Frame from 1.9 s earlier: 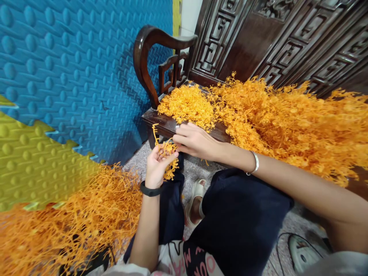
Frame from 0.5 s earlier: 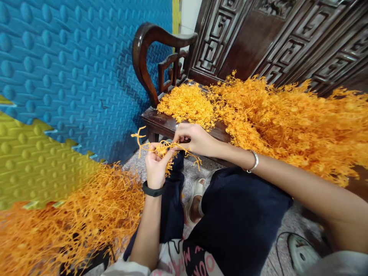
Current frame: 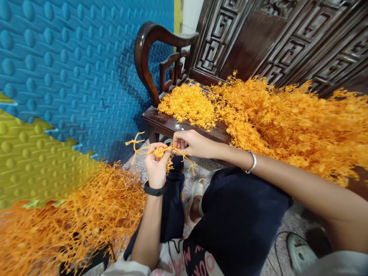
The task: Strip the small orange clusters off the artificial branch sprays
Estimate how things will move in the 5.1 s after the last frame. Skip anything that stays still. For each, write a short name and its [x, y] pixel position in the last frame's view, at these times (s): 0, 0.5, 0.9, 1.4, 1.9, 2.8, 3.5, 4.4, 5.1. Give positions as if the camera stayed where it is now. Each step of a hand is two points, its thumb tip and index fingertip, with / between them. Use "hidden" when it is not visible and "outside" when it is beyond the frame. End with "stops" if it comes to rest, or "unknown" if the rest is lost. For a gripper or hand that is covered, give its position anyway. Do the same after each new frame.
orange artificial branch spray: [162, 152] [166, 151] [156, 154] [172, 153] [178, 152] [173, 153] [176, 151] [177, 150] [171, 157]
left hand: [172, 149]/[165, 148] [171, 146]/[174, 149] [162, 145]/[162, 151] [182, 151]/[176, 147] [185, 155]/[176, 148] [176, 155]/[173, 149] [178, 149]/[172, 143] [184, 150]/[176, 148] [177, 153]/[168, 153]
right hand: [174, 153]/[177, 149] [182, 145]/[183, 148] [212, 103]/[213, 104] [208, 113]/[214, 100] [186, 156]/[187, 155] [177, 142]/[180, 142] [180, 145]/[182, 143] [178, 146]/[181, 146] [208, 101]/[207, 104]

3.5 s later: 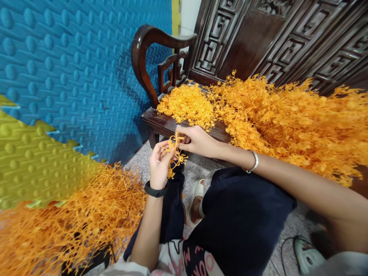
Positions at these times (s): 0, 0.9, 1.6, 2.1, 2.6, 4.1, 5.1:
orange artificial branch spray: [174, 151] [175, 150] [169, 157] [161, 147] [168, 149] [172, 145] [170, 142]
left hand: [175, 149]/[170, 143] [181, 150]/[173, 148] [175, 153]/[166, 153] [160, 145]/[161, 144] [175, 151]/[167, 142] [178, 146]/[180, 141] [172, 145]/[174, 137]
right hand: [178, 145]/[180, 143] [176, 146]/[179, 146] [205, 101]/[204, 104] [209, 102]/[209, 100] [179, 159]/[181, 149] [208, 111]/[214, 98] [190, 144]/[189, 142]

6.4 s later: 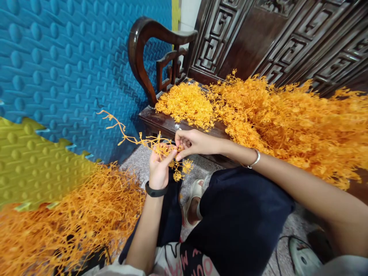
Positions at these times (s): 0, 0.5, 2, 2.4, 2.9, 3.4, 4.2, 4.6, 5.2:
orange artificial branch spray: [159, 146] [159, 145] [167, 145] [174, 146] [171, 144] [168, 146] [170, 148] [168, 145] [167, 145]
left hand: [177, 151]/[168, 146] [176, 149]/[163, 149] [185, 154]/[181, 149] [183, 152]/[184, 152] [178, 147]/[177, 153] [182, 151]/[180, 155] [183, 151]/[184, 151] [178, 149]/[181, 150] [180, 152]/[177, 143]
right hand: [177, 158]/[180, 148] [179, 155]/[181, 158] [177, 155]/[177, 154] [182, 151]/[178, 149] [183, 138]/[189, 133] [175, 150]/[174, 145] [210, 107]/[214, 101] [199, 119]/[200, 106] [208, 116]/[209, 108]

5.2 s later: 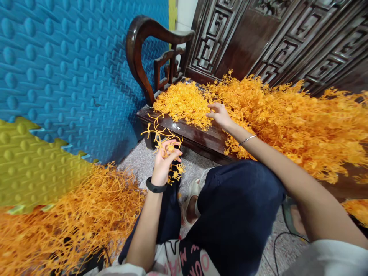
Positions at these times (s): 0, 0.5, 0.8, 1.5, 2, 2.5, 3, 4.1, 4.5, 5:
orange artificial branch spray: [166, 143] [169, 145] [175, 147] [176, 146] [167, 143] [175, 146] [173, 146] [165, 140] [161, 139] [165, 146]
left hand: [179, 150]/[176, 141] [180, 150]/[176, 150] [187, 155]/[182, 155] [188, 152]/[185, 158] [174, 146]/[176, 148] [189, 155]/[182, 154] [180, 147]/[182, 151] [167, 144]/[174, 142] [158, 142]/[169, 137] [158, 143]/[162, 132]
right hand: [205, 115]/[207, 107] [203, 112]/[197, 110] [187, 155]/[177, 153] [185, 149]/[186, 148] [208, 104]/[213, 94] [184, 155]/[177, 153] [176, 143]/[178, 141] [191, 125]/[189, 125] [192, 128]/[188, 124] [184, 162]/[172, 153]

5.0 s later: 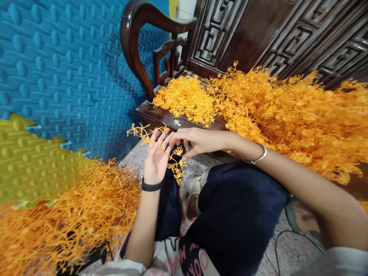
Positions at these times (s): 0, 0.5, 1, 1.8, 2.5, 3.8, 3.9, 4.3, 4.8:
orange artificial branch spray: [164, 144] [163, 145] [159, 142] [150, 146] [165, 139] [169, 142] [168, 142] [162, 139] [165, 144]
left hand: [157, 141]/[161, 129] [178, 146]/[176, 148] [177, 140]/[172, 143] [163, 146]/[153, 131] [181, 147]/[176, 142] [183, 150]/[175, 141] [181, 149]/[174, 141] [173, 147]/[164, 144] [170, 147]/[172, 146]
right hand: [184, 161]/[172, 151] [178, 139]/[181, 140] [174, 129]/[178, 129] [185, 107]/[185, 113] [171, 138]/[176, 138] [182, 137]/[185, 138] [180, 137]/[184, 138] [173, 131]/[177, 132] [169, 130]/[173, 131]

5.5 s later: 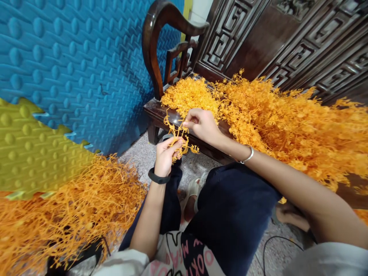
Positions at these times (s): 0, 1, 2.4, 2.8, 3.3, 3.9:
orange artificial branch spray: [179, 139] [180, 140] [187, 146] [190, 144] [190, 142] [183, 136]
left hand: [184, 141]/[184, 140] [182, 142]/[183, 138] [201, 152]/[191, 151] [202, 151]/[197, 149] [198, 142]/[197, 147] [185, 135]/[186, 141]
right hand: [183, 125]/[186, 126] [213, 130]/[209, 121] [198, 153]/[196, 151] [203, 152]/[199, 150] [196, 138]/[198, 139] [188, 130]/[190, 130]

